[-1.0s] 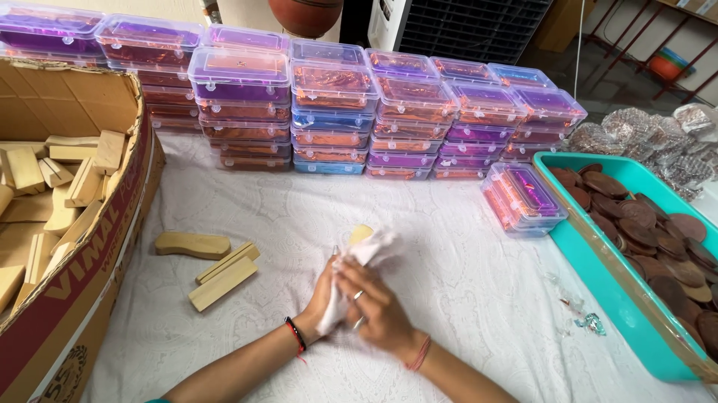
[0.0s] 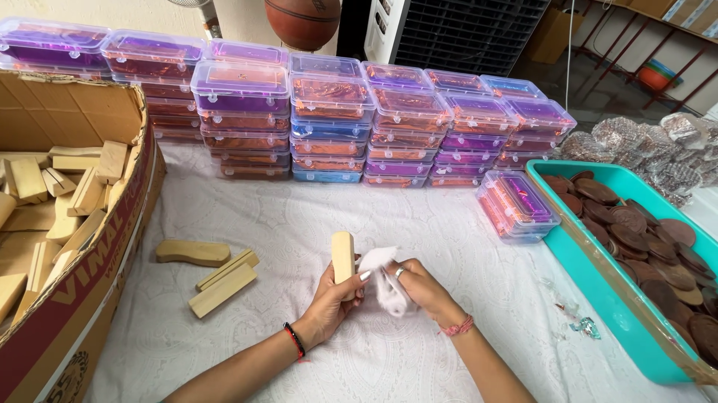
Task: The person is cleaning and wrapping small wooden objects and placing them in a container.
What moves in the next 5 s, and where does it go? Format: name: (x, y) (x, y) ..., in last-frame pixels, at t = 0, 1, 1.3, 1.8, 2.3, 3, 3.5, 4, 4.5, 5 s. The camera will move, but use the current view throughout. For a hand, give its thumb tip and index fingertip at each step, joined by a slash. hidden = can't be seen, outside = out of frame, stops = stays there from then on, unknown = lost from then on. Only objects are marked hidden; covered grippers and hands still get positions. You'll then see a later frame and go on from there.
pale wooden block: (343, 264) (349, 256) (343, 265) (354, 282) (356, 275) (347, 288) (369, 293) (364, 267) (350, 279) (357, 271)
white wiping cloth: (384, 279) (372, 290) (398, 251) (378, 256) (398, 256) (364, 267) (387, 266) (342, 281) (363, 265) (410, 272)
left hand: (364, 276)/(358, 259) (364, 271)/(357, 254) (343, 261)/(353, 268) (332, 252)/(366, 264) (340, 256)/(365, 254) (325, 252)/(362, 268) (368, 289)/(380, 288) (339, 268)/(358, 278) (337, 263)/(354, 282) (344, 260)/(356, 287)
right hand: (391, 265)/(387, 279) (378, 296)/(366, 281) (405, 261)/(401, 255) (372, 278)/(367, 257) (409, 259)/(400, 245) (353, 299)/(350, 274) (395, 264)/(384, 269) (347, 309)/(339, 282) (362, 287)/(356, 279) (406, 256)/(406, 251)

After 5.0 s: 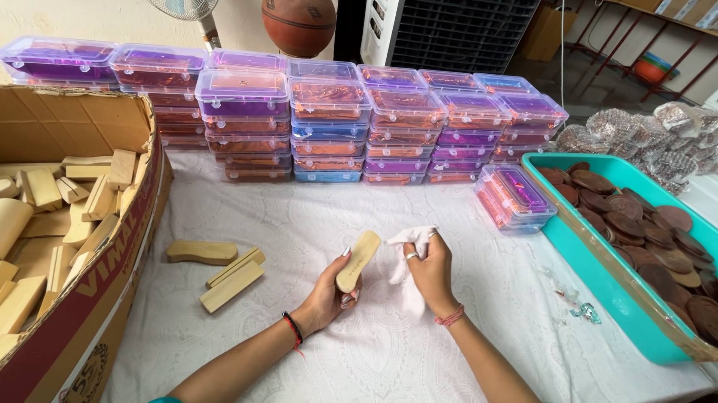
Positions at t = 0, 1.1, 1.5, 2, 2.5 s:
pale wooden block: (358, 261) (367, 276) (362, 271) (371, 282) (348, 248)
white wiping cloth: (409, 260) (390, 269) (377, 257) (377, 261) (360, 261)
left hand: (346, 250)/(357, 276) (354, 262)/(363, 279) (362, 267)/(372, 273) (369, 278)/(380, 266) (345, 262)/(347, 244)
right hand: (405, 244)/(405, 240) (381, 262)/(387, 259) (380, 266)/(373, 257) (389, 253)/(384, 245) (355, 288)/(360, 255)

